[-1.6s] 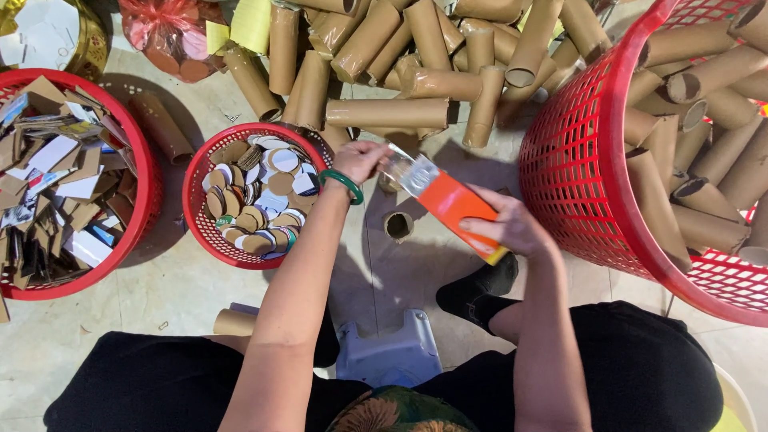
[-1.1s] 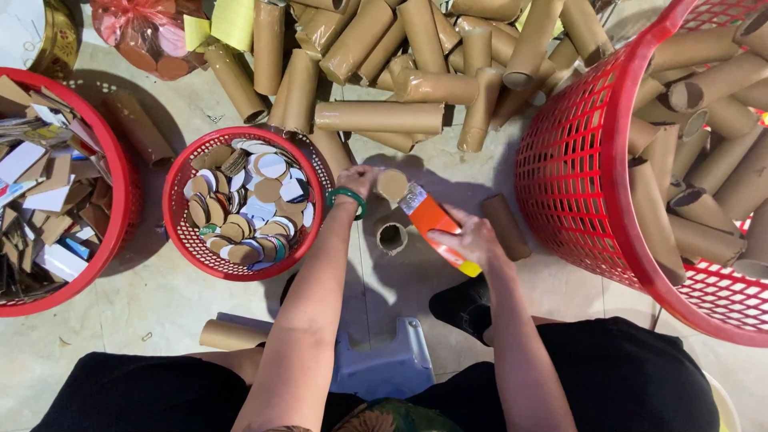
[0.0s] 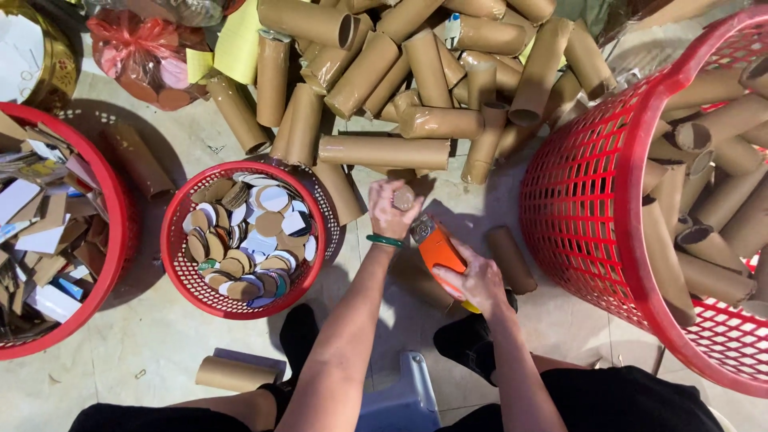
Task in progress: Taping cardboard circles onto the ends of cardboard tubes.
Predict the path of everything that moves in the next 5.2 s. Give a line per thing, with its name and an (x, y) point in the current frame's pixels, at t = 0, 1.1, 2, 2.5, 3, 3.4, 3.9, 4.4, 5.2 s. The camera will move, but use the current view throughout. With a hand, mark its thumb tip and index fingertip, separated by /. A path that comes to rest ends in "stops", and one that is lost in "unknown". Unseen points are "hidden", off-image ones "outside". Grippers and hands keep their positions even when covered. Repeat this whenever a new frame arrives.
orange tape dispenser: (442, 256) (490, 253) (444, 256) (444, 255) (454, 254) (448, 260) (443, 261) (446, 259) (457, 275)
cardboard tube: (401, 204) (373, 114) stops
cardboard tube: (422, 283) (422, 283) (422, 283) (422, 283) (422, 283) (422, 283) (396, 257) (401, 250) (387, 235)
cardboard circle: hidden hidden hidden hidden (372, 213) (396, 227) (393, 222) (399, 225) (390, 223)
left hand: (418, 196)/(400, 183) (413, 250)/(381, 234) (383, 236)/(353, 207) (300, 227)/(302, 218) (358, 213)/(354, 204) (386, 225)/(378, 217) (398, 245)/(385, 207) (402, 248)/(392, 212) (402, 204)/(400, 212)
right hand: (434, 271)/(455, 240) (488, 266)/(502, 234) (441, 265)/(450, 235) (441, 264)/(447, 237) (451, 261)/(457, 234) (444, 268)/(457, 240) (437, 268)/(450, 238) (442, 266)/(452, 239) (465, 296)/(461, 251)

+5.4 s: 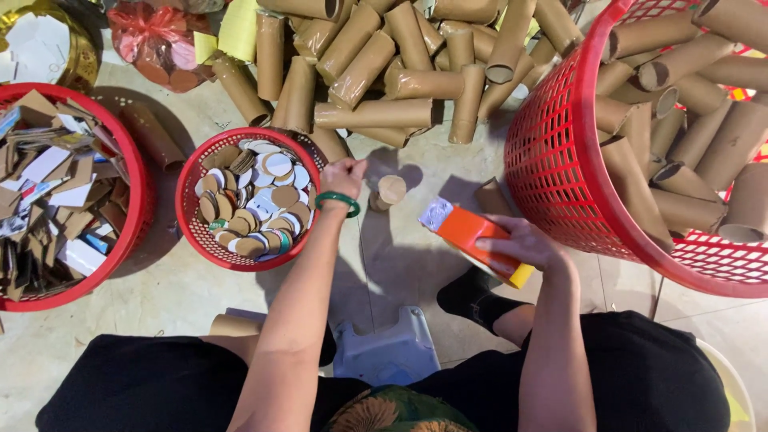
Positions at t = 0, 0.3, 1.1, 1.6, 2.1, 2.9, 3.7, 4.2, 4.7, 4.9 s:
orange tape dispenser: (473, 235) (433, 227) (445, 226) (429, 207) (425, 214) (427, 242) (444, 232) (422, 229) (429, 233) (432, 231)
cardboard tube: (385, 197) (385, 197) (380, 202) (382, 209) (375, 209) (375, 209) (387, 195) (373, 192) (376, 206) (375, 211)
cardboard circle: (391, 188) (391, 188) (381, 194) (384, 201) (383, 206) (382, 212) (392, 190) (375, 186) (378, 197) (369, 197)
left hand: (365, 160)/(358, 165) (375, 178)/(366, 180) (392, 197)/(374, 176) (391, 224)/(382, 175) (386, 167)/(390, 176) (366, 192)/(354, 188) (401, 190)/(394, 174) (394, 192)/(358, 179) (398, 208)/(364, 184) (393, 203)/(351, 197)
right hand: (478, 245)/(475, 220) (429, 236)/(442, 207) (414, 256)/(421, 212) (428, 221)/(444, 185) (434, 236)/(433, 194) (425, 255)/(429, 223) (420, 254)/(434, 216) (417, 237)/(430, 210) (419, 240)/(435, 210) (422, 236)/(438, 206)

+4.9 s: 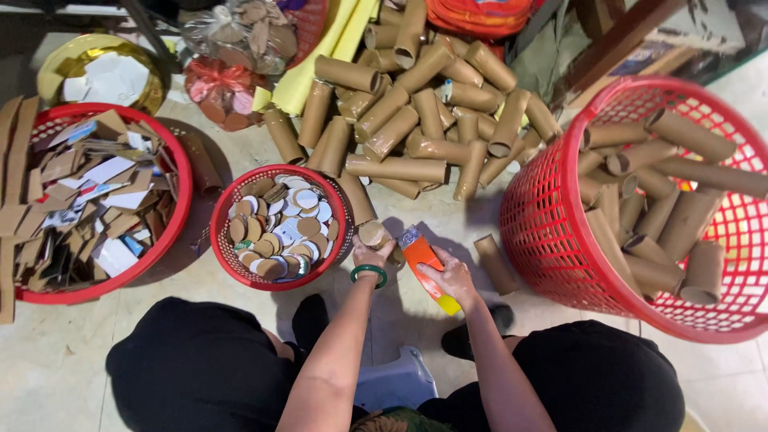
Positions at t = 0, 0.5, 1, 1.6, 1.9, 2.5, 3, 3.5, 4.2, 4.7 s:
orange tape dispenser: (427, 266) (422, 251) (435, 246) (430, 240) (433, 244) (433, 245) (434, 245) (433, 246) (430, 243) (448, 272)
cardboard tube: (379, 242) (369, 217) (367, 186) stops
cardboard tube: (496, 264) (496, 264) (410, 228) (377, 232) (380, 233) (388, 233) (388, 236) (388, 238) stops
cardboard circle: (372, 234) (359, 210) hidden hidden hidden hidden hidden hidden hidden hidden
left hand: (393, 241)/(355, 232) (383, 215)/(353, 212) (416, 254)/(397, 235) (377, 250)/(385, 226) (377, 242)/(381, 216) (314, 225)/(304, 216) (393, 248)/(374, 206) (393, 248)/(376, 206) (393, 214)/(397, 218) (364, 221)/(356, 227)
right hand: (418, 268)/(434, 246) (418, 253)/(434, 234) (432, 248)/(443, 232) (427, 242)/(439, 227) (429, 245)/(441, 230) (430, 246)/(440, 230) (432, 246)/(441, 230) (431, 249)/(440, 232) (440, 261)/(438, 230) (447, 279)/(451, 253)

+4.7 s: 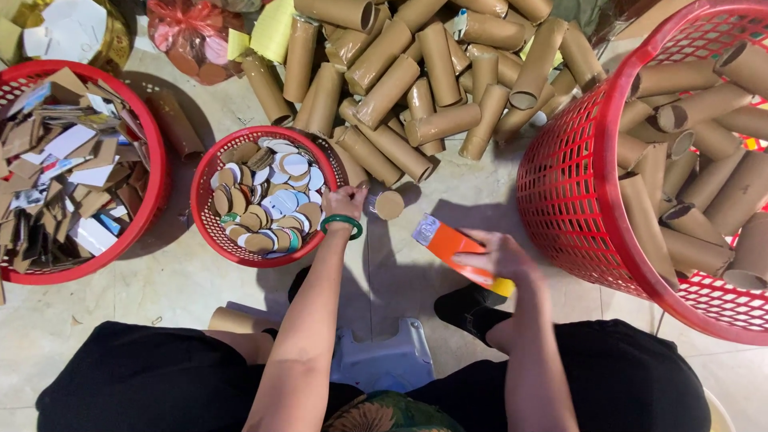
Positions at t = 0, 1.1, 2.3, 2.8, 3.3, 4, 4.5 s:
orange tape dispenser: (458, 251) (454, 224) (438, 231) (450, 229) (432, 233) (455, 222) (452, 220)
cardboard tube: (384, 208) (390, 199) (390, 199) (400, 194) (390, 197) (387, 155) (387, 143)
cardboard circle: (389, 204) (392, 194) (393, 195) (403, 189) (391, 189) (368, 124) (368, 114)
left hand: (365, 189)/(358, 194) (385, 214)/(397, 168) (383, 178)/(380, 171) (413, 185)/(408, 171) (411, 194)/(378, 179) (387, 135)/(369, 137) (380, 126)/(371, 134)
right hand: (457, 260)/(463, 228) (453, 232)/(464, 207) (427, 239)/(443, 209) (419, 245)/(433, 208) (422, 235)/(441, 211) (447, 223)/(470, 204) (434, 233)/(461, 206)

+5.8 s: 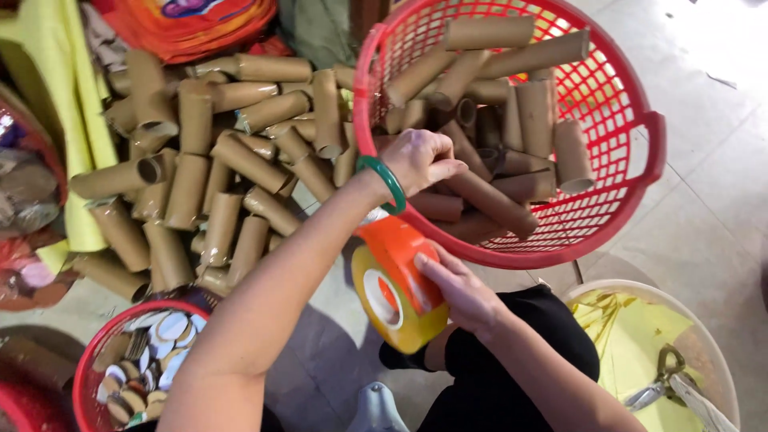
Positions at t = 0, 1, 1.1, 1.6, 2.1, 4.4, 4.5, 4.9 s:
orange tape dispenser: (396, 276) (393, 272) (390, 274) (389, 277) (373, 260) hidden (460, 286) (479, 269)
pair of cardboard tubes: (482, 198) (482, 200) (482, 204) (476, 172) (345, 120) hidden hidden hidden
bunch of cardboard tubes: hidden hidden hidden hidden hidden (387, 196) (385, 193) (488, 59)
left hand: (464, 168)/(444, 166) (449, 206)/(480, 165) (449, 205)/(479, 178) (454, 199)/(458, 161) (317, 195)/(299, 144) (411, 234)/(413, 237) (414, 237)/(414, 236) (480, 97)/(456, 58)
right hand: (423, 257)/(407, 241) (405, 265)/(389, 253) (406, 265)/(392, 254) (406, 265)/(391, 249) (394, 247)/(379, 231) unknown

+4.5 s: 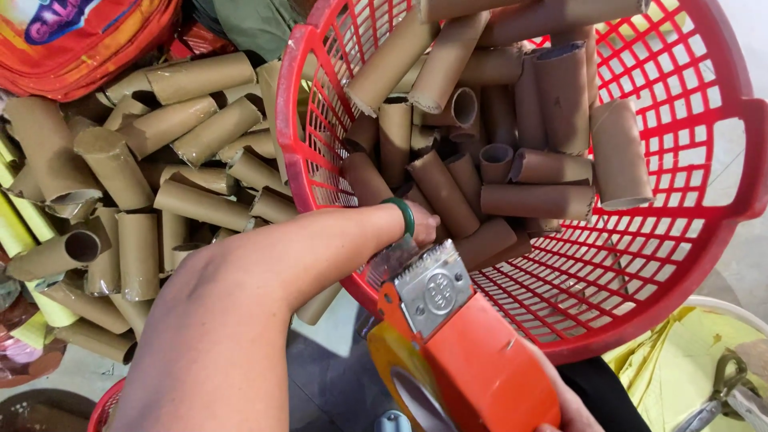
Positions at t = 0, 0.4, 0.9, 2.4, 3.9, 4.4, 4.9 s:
orange tape dispenser: (468, 348) (489, 354) (448, 369) (335, 411) (334, 390) (336, 393) (328, 407)
bunch of cardboard tubes: (378, 192) (476, 90) (243, 297) hidden hidden hidden hidden
cardboard tube: hidden hidden (287, 365) (296, 343) (280, 382) stops
left hand: (418, 243)/(419, 240) (467, 158)/(420, 89) (255, 309)/(250, 290) (317, 341)/(284, 328) (263, 371)/(259, 365) (269, 371)/(262, 367) (253, 375)/(249, 368)
right hand: outside/(519, 372) outside/(539, 350) (531, 414)/(494, 339) (345, 425)/(342, 368) (331, 402)/(334, 358) (334, 404)/(334, 362) (331, 421)/(330, 373)

